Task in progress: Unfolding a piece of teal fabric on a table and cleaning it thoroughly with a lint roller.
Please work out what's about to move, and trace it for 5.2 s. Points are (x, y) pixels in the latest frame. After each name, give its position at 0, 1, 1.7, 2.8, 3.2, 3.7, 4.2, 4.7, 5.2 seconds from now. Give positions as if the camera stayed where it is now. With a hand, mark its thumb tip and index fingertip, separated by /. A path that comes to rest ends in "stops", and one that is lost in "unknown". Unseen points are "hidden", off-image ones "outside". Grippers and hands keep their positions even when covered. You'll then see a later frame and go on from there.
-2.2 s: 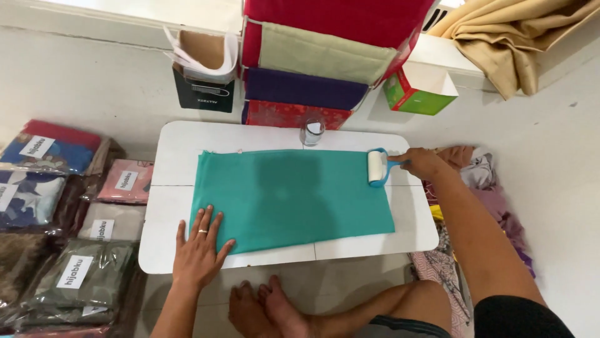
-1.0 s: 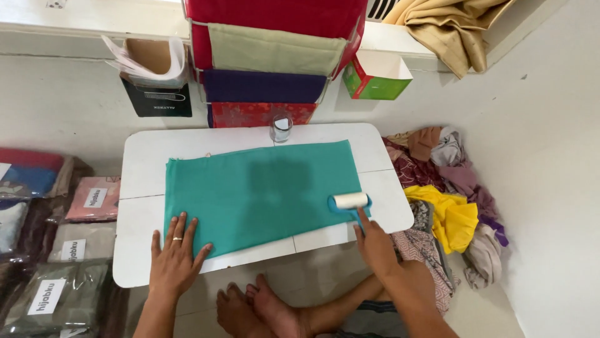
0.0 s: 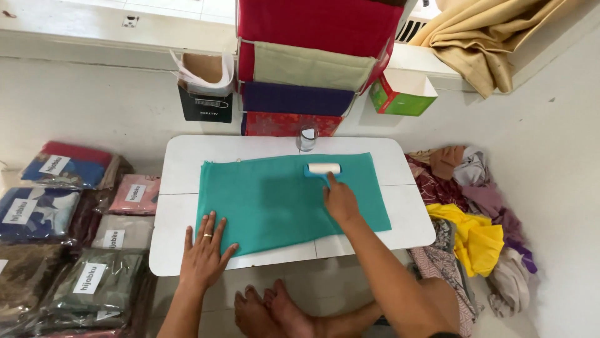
blue-handled lint roller: (323, 172) (238, 225) (296, 169) (348, 168) (382, 182) (358, 159) (380, 232) (438, 73) (408, 95)
left hand: (236, 246)/(220, 219) (211, 217)/(200, 199) (227, 228)/(217, 215) (242, 239)/(228, 213) (239, 240)/(224, 212) (235, 239)/(219, 212) (237, 250)/(219, 217) (226, 242)/(229, 227) (247, 247)/(231, 212)
right hand: (327, 191)/(332, 175) (264, 224)/(249, 215) (316, 168)/(304, 161) (373, 169)/(359, 159) (394, 196)/(391, 183) (365, 173)/(366, 161) (386, 260)/(389, 237) (437, 114)/(453, 89) (408, 95)/(443, 62)

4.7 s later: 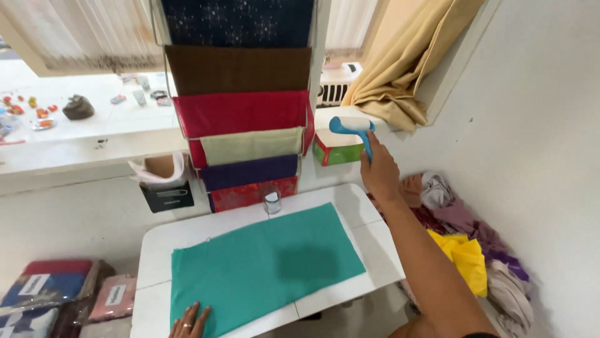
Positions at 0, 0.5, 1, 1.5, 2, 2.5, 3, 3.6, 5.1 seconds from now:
teal fabric: (264, 266) (264, 266) (264, 266) (264, 266) (271, 270) (278, 277) (275, 221) (271, 266) (267, 268)
blue-handled lint roller: (353, 127) (339, 147) (339, 147) (339, 147) (339, 147) (339, 147) (339, 147) (339, 147) (337, 136)
left hand: (208, 322)/(210, 305) (227, 323)/(207, 289) (201, 274)/(202, 260) (192, 265)/(201, 248) (181, 269)/(184, 260) (172, 302)/(178, 294) (162, 234)/(166, 226) outside/(182, 332) (220, 279)/(213, 262)
right hand: (363, 158)/(369, 136) (335, 148)/(352, 119) (327, 223)/(323, 211) (310, 224)/(304, 209) (323, 223)/(317, 218) (360, 240)/(358, 235) (367, 186)/(365, 180) (363, 281)/(357, 273) (349, 145)/(345, 128)

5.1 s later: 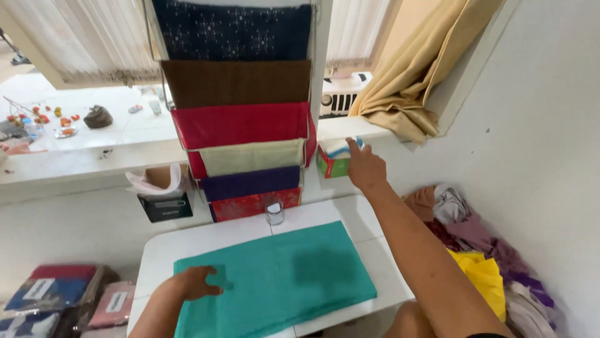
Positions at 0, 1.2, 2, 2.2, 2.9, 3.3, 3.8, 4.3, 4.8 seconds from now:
blue-handled lint roller: (343, 150) (350, 293) (290, 281) (284, 298) (318, 275) (233, 322) (220, 303) (279, 267) (172, 295)
left hand: (217, 293)/(212, 274) (186, 318)/(186, 311) outside outside (162, 334)/(157, 334) (169, 319)/(167, 311) (168, 318)/(172, 306) (173, 315)/(180, 279) (142, 313)/(153, 280)
right hand: (355, 160)/(351, 143) (359, 281)/(358, 277) (316, 282)/(300, 271) (312, 293)/(296, 286) (346, 272)/(330, 266) (258, 313)/(242, 311) (242, 293)/(229, 289) (299, 262)/(288, 259) (193, 291)/(181, 290)

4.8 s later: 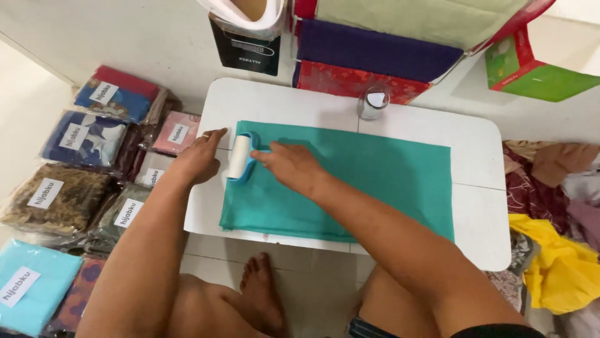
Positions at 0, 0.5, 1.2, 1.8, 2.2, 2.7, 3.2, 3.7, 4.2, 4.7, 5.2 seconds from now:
blue-handled lint roller: (243, 158) (354, 142) (254, 142) (404, 156) (396, 150) (424, 173) (364, 188) (448, 203) (353, 220) (460, 228) (369, 221)
left hand: (210, 162)/(223, 131) (217, 160)/(226, 127) (227, 155)/(233, 115) (239, 171)/(245, 146) (246, 169)/(251, 147) (252, 186)/(252, 172) (253, 187)/(253, 182) (249, 198)/(252, 195) (246, 214)/(247, 207) (239, 223)/(239, 215) (223, 206)/(215, 200)
right hand: (267, 163)/(253, 156) (382, 146)/(365, 135) (283, 150)/(267, 142) (434, 159)/(420, 152) (425, 158)/(410, 152) (456, 180)/(439, 171) (398, 195)/(381, 186) (479, 214)/(463, 199) (386, 230)/(369, 220) (494, 243)/(477, 231) (401, 230)/(383, 213)

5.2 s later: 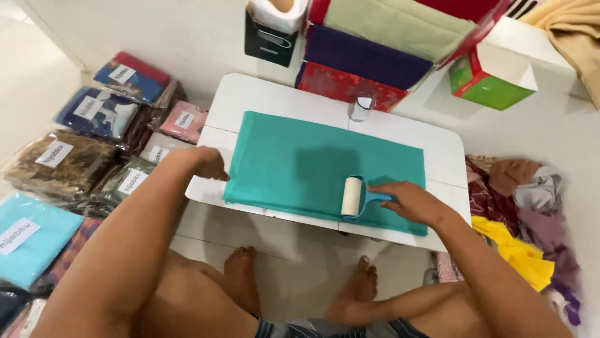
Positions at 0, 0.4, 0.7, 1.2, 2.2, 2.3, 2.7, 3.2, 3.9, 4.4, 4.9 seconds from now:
blue-handled lint roller: (355, 197) (282, 183) (249, 179) (258, 160) (243, 135) (264, 125) (249, 126) (298, 138) (415, 167) (404, 195) (363, 188)
left hand: (227, 179)/(219, 176) (233, 152)/(233, 144) (233, 149)/(233, 140) (232, 149)/(232, 141) (226, 150)/(222, 142) (225, 148)/(223, 142) (227, 132)/(236, 108) (235, 159)/(246, 151) (237, 166)/(246, 153) (243, 186)/(244, 184) (235, 197)/(235, 193)
right hand: (382, 205)/(368, 190) (304, 188)/(291, 176) (271, 185)/(255, 174) (286, 168)/(274, 153) (269, 143)/(259, 130) (288, 134)/(279, 123) (272, 131)/(260, 119) (325, 144)/(314, 134) (437, 175)/(427, 160) (429, 207)/(418, 190) (388, 202)/(378, 184)

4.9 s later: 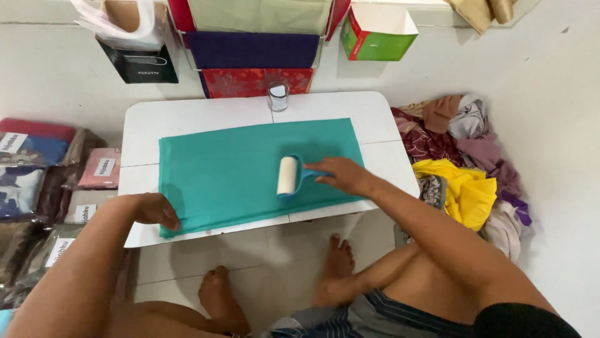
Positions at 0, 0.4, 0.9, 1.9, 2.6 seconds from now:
blue-handled lint roller: (292, 176) (339, 185) (296, 187) (173, 213) (372, 171)
left hand: (173, 226)/(175, 222) (167, 227)/(170, 222) (164, 203)/(155, 201) (165, 192)/(170, 183) (171, 204)/(178, 196)
right hand: (319, 180)/(305, 167) (369, 189)/(353, 176) (321, 186)/(307, 176) (209, 211)/(189, 200) (401, 174)/(382, 159)

